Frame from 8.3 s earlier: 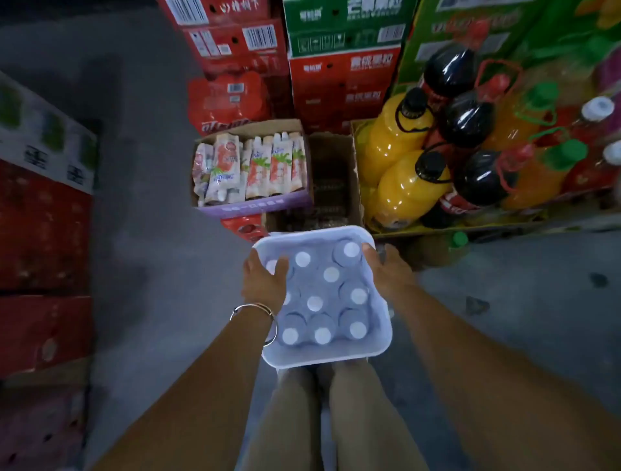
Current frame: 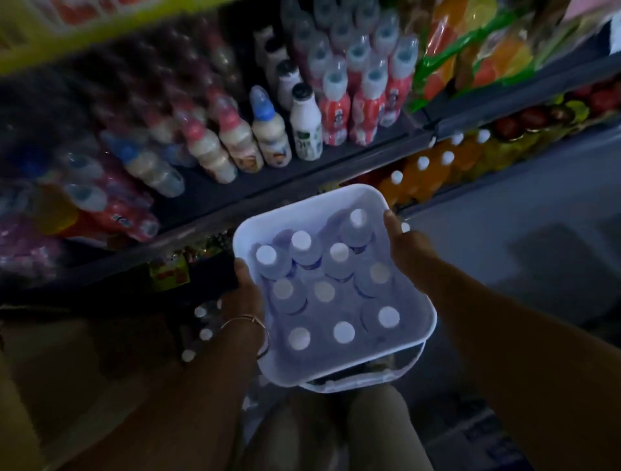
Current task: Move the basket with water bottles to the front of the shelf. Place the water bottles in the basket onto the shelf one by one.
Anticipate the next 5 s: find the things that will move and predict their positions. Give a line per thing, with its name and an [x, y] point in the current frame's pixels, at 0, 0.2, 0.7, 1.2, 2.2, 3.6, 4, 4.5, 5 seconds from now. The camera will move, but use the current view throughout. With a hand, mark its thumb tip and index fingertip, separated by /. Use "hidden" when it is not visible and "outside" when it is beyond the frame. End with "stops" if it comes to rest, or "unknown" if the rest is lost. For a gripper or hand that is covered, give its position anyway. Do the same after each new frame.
blue-label water bottle: [306, 250] [306, 250] [306, 250] [306, 250] [306, 250] outside hidden hidden hidden
left hand: [239, 258]/[227, 268] [256, 261]/[250, 278] [265, 254]/[261, 273] [269, 260]/[269, 274] [300, 263]/[295, 238] [343, 118]/[315, 23] unknown
right hand: [395, 227]/[412, 224] [398, 235]/[411, 210] [390, 241]/[403, 223] [375, 235]/[385, 247] [312, 260]/[319, 231] outside unknown

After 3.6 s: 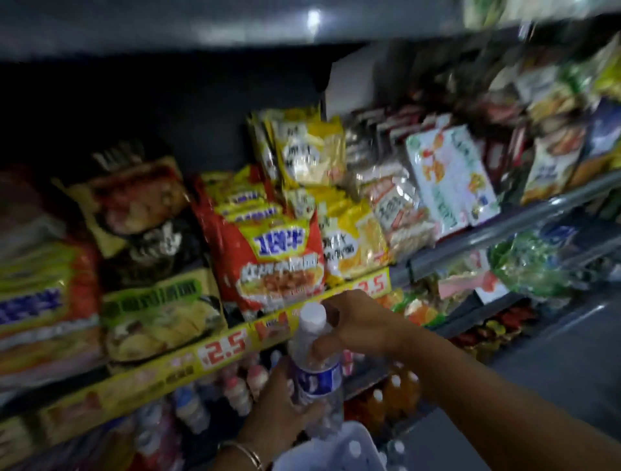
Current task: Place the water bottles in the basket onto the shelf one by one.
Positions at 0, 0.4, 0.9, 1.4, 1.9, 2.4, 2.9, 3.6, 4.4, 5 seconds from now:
blue-label water bottle: [317, 371] [314, 21] outside outside outside outside outside outside outside outside
left hand: [325, 397]/[310, 355] [356, 111]/[309, 68] outside outside outside outside outside outside outside outside
right hand: [307, 353]/[323, 339] outside outside outside outside outside outside outside outside outside

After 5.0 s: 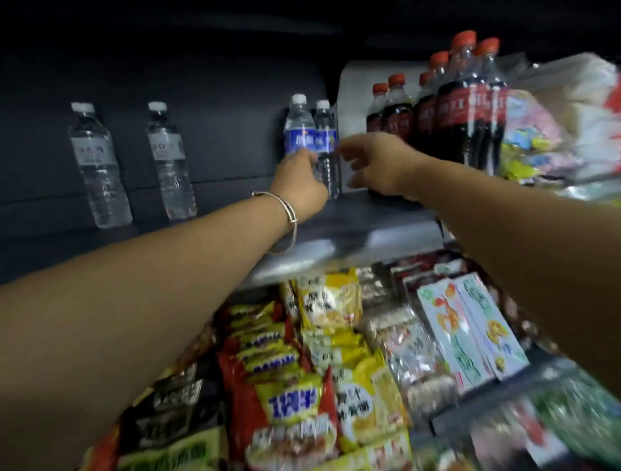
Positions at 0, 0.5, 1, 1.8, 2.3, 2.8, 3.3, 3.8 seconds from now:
blue-label water bottle: hidden outside outside outside outside [230, 320] [241, 140] [256, 156]
left hand: [318, 187]/[315, 166] outside outside outside outside [251, 364]/[283, 313] [252, 159]/[254, 157] [262, 173]/[264, 168]
right hand: [351, 181]/[338, 149] outside/[388, 455] outside outside outside [214, 184]/[255, 185] [220, 43]/[232, 67] [259, 160]/[259, 155]

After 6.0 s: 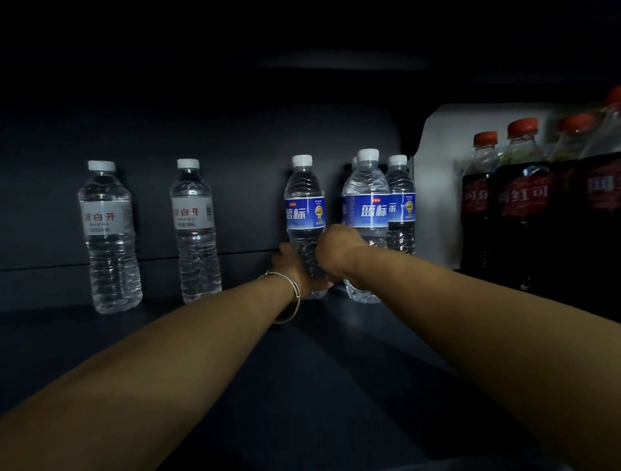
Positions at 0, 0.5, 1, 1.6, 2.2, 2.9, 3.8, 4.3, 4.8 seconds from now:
blue-label water bottle: [307, 226] [316, 225] [321, 223] [313, 221] stops
right hand: [320, 248]/[323, 247] [328, 248]/[328, 250] [327, 254]/[325, 256] [360, 282]/[347, 262] unknown

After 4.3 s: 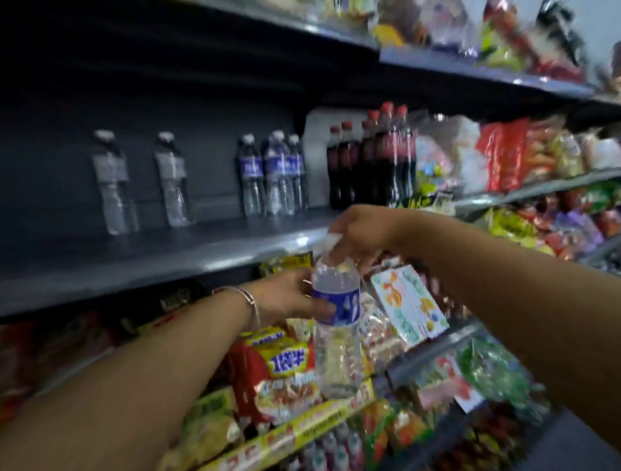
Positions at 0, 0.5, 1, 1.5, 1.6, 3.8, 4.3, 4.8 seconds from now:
blue-label water bottle: [337, 319] [267, 148] [260, 155] [259, 170] [258, 169] [261, 171] [262, 169] hidden
left hand: [333, 321]/[340, 292] [278, 151]/[276, 145] [268, 175]/[259, 160] [255, 186]/[252, 174] [252, 185]/[247, 174] [268, 206]/[260, 201] [303, 204]/[300, 186] [348, 466]/[351, 436]
right hand: [325, 264]/[331, 258] [259, 99]/[272, 103] [241, 110]/[255, 114] [244, 146]/[251, 144] [252, 162]/[253, 159] [281, 184]/[272, 180] [328, 199]/[315, 185] [377, 451]/[367, 433]

